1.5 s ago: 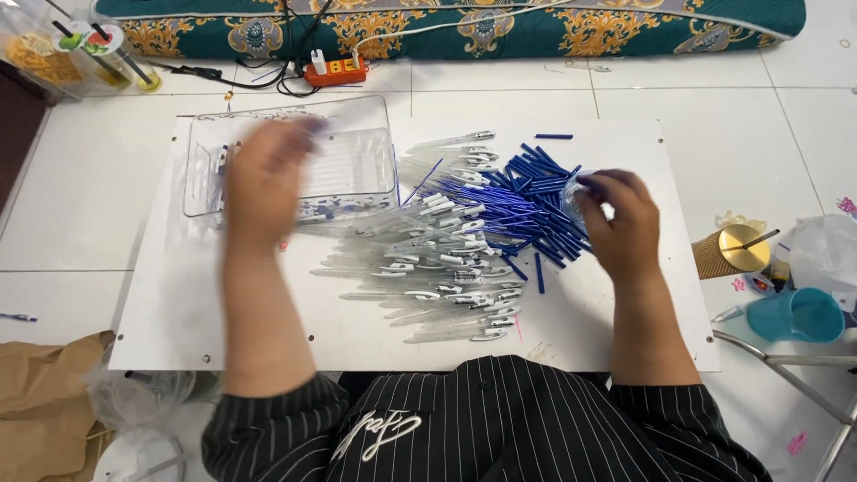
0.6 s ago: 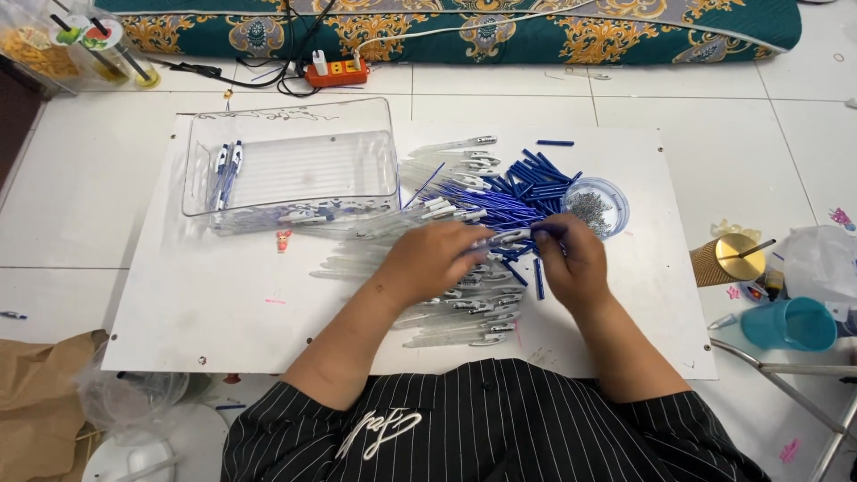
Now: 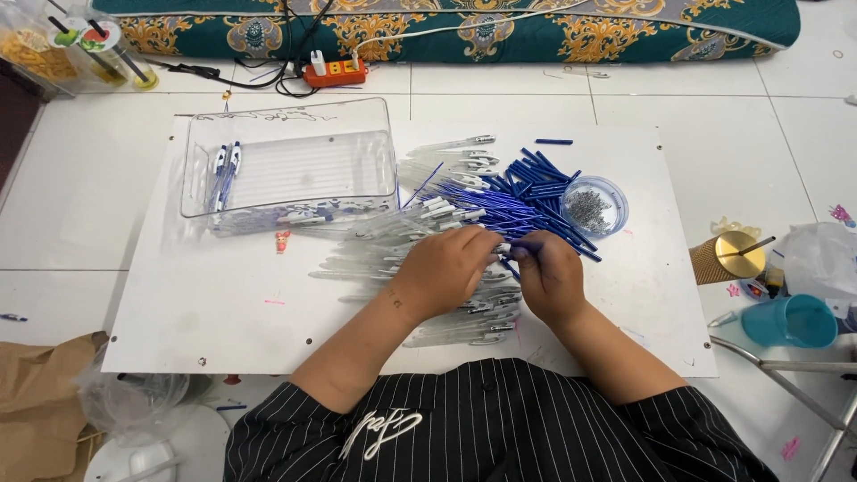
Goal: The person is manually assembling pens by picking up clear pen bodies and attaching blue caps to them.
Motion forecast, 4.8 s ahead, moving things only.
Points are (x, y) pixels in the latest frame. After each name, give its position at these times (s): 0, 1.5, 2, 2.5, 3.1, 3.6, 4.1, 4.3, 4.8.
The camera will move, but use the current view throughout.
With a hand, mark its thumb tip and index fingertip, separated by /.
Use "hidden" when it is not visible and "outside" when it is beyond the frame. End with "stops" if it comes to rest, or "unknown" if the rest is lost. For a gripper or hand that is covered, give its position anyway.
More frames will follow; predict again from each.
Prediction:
clear pen with white clip: (493, 249) (494, 243) (466, 230) hidden hidden hidden hidden hidden hidden
left hand: (491, 256)/(500, 240) (460, 237)/(494, 224) (452, 225)/(486, 208) (516, 231)/(526, 235) (478, 239)/(489, 231) (442, 202)/(451, 191) (320, 196)/(315, 182) (336, 188)/(324, 185) (330, 212)/(315, 202)
right hand: (522, 246)/(515, 249) (536, 222)/(529, 223) (523, 224)/(529, 207) (557, 211)/(516, 237) (567, 200)/(563, 206) (586, 208)/(593, 200) (583, 209)/(591, 200) stops

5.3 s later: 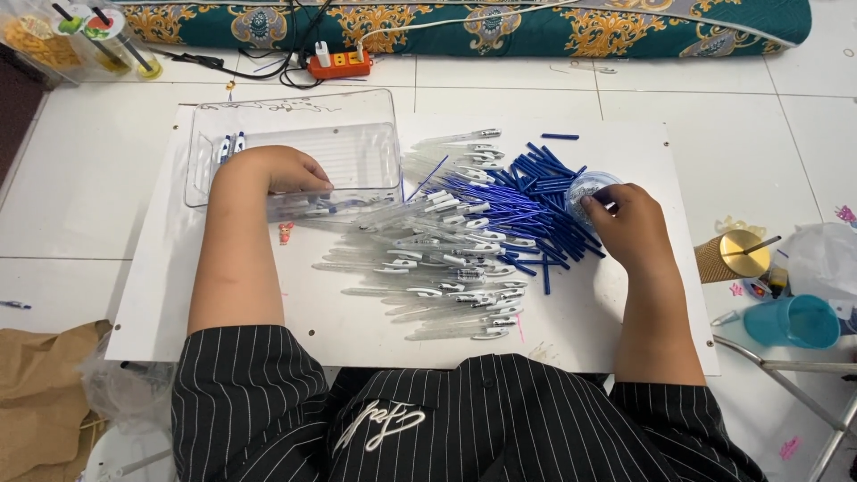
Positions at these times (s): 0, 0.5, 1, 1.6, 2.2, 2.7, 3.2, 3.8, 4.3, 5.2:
clear pen with white clip: hidden hidden (466, 184) (503, 251) (509, 242) (506, 245) (503, 242) (475, 232) (499, 239) (471, 232)
left hand: (332, 193)/(323, 183) (326, 203)/(316, 202) (453, 184)/(458, 189) (507, 252)/(501, 243) (504, 240)/(514, 232) (496, 243)/(504, 240) (491, 235)/(513, 222) (467, 216)/(503, 204) (479, 229)/(514, 222) (460, 212)/(490, 198)
right hand: (586, 199)/(595, 198) (582, 203)/(594, 198) (530, 230)/(529, 217) (511, 248)/(514, 251) (532, 231)/(523, 248) (523, 239)/(517, 258) (547, 225)/(537, 254) (572, 202)/(564, 213) (528, 225)/(523, 221) (550, 211)/(543, 205)

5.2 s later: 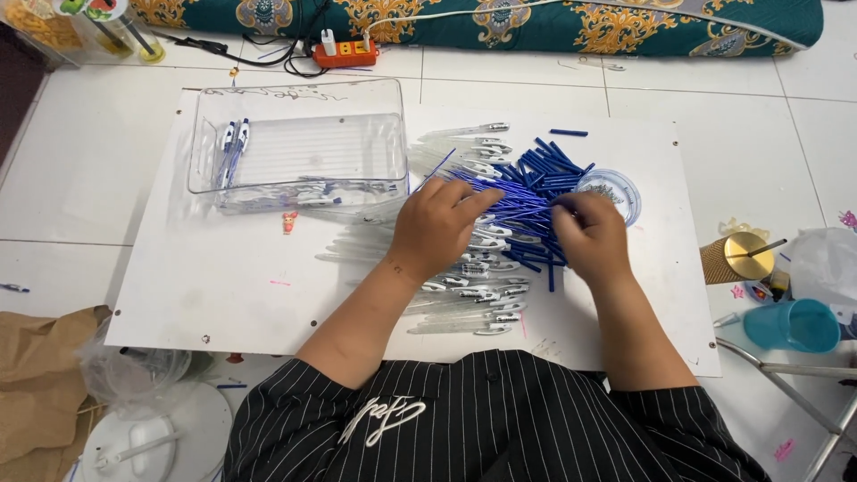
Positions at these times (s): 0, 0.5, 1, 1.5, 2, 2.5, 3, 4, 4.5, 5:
left hand: (467, 207)/(499, 194) (538, 212)/(564, 217) (526, 208)/(554, 209) (481, 217)/(509, 204) (471, 191)/(475, 184) (292, 177)/(290, 164) (326, 181)/(331, 176) (486, 216)/(494, 207) (486, 215)/(497, 206) (492, 215)/(502, 211)
right hand: (558, 209)/(551, 203) (589, 196)/(542, 202) (574, 200)/(548, 208) (611, 198)/(614, 186) (613, 211)/(615, 198) (606, 210)/(613, 199) (604, 210)/(611, 199) (566, 209)/(559, 203) (560, 212)/(557, 210) (573, 211)/(564, 221)

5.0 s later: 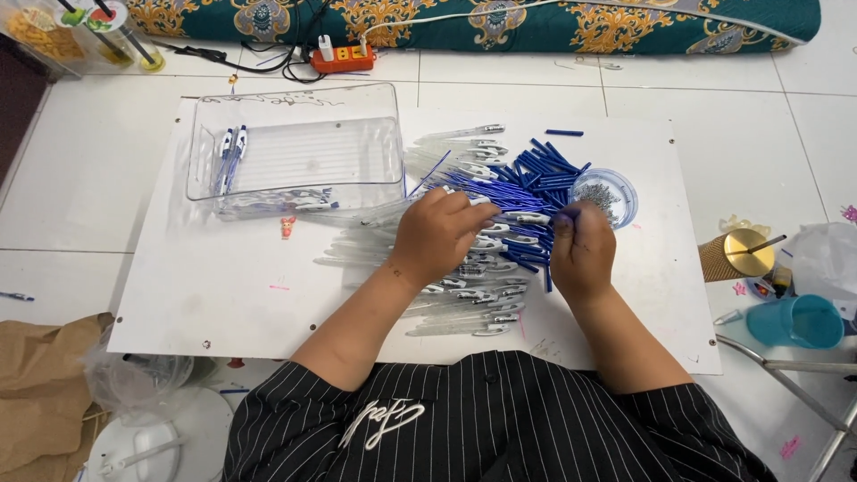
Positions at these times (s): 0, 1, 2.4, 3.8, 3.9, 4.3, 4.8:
clear pen with white clip: (506, 216) (458, 175) (480, 199) (488, 211) (488, 212) (460, 201) hidden
left hand: (486, 217)/(495, 213) (441, 184)/(447, 175) (454, 196)/(469, 196) (470, 196)/(486, 202) (472, 196)/(484, 201) (440, 209)/(449, 205) (440, 236)/(446, 224)
right hand: (567, 211)/(559, 221) (537, 213)/(539, 199) (542, 212)/(528, 202) (522, 228)/(518, 214) (521, 228)/(518, 215) (539, 215)/(534, 207) (597, 213)/(598, 202)

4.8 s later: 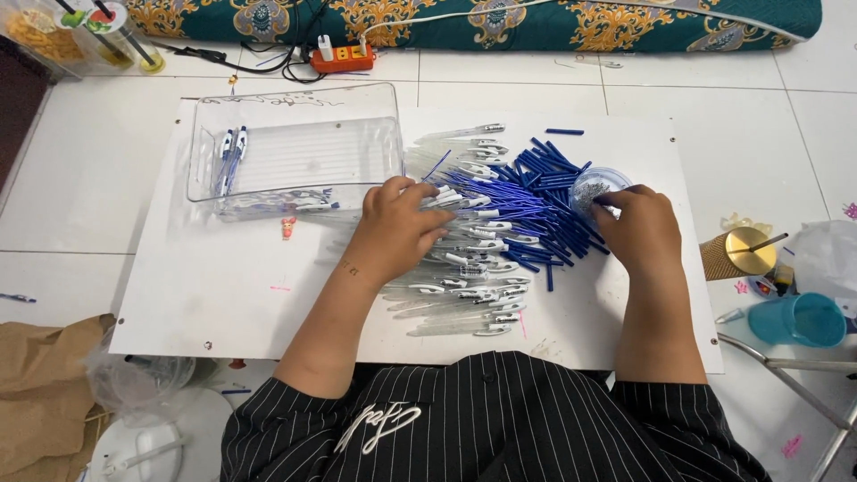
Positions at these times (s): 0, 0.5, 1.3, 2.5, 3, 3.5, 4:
clear pen with white clip: hidden hidden (305, 159) (518, 231) (467, 215) (485, 217) (465, 201)
left hand: (440, 234)/(446, 221) (320, 149)/(316, 132) (311, 166)/(314, 160) (501, 238)/(518, 226) (455, 208)/(485, 198) (475, 225)/(505, 220) (442, 209)/(476, 198)
right hand: (597, 210)/(599, 199) (598, 207)/(603, 192) (585, 203)/(589, 194) (534, 229)/(525, 239) (589, 197)/(578, 201) (530, 227)/(526, 202) (580, 204)/(572, 201)

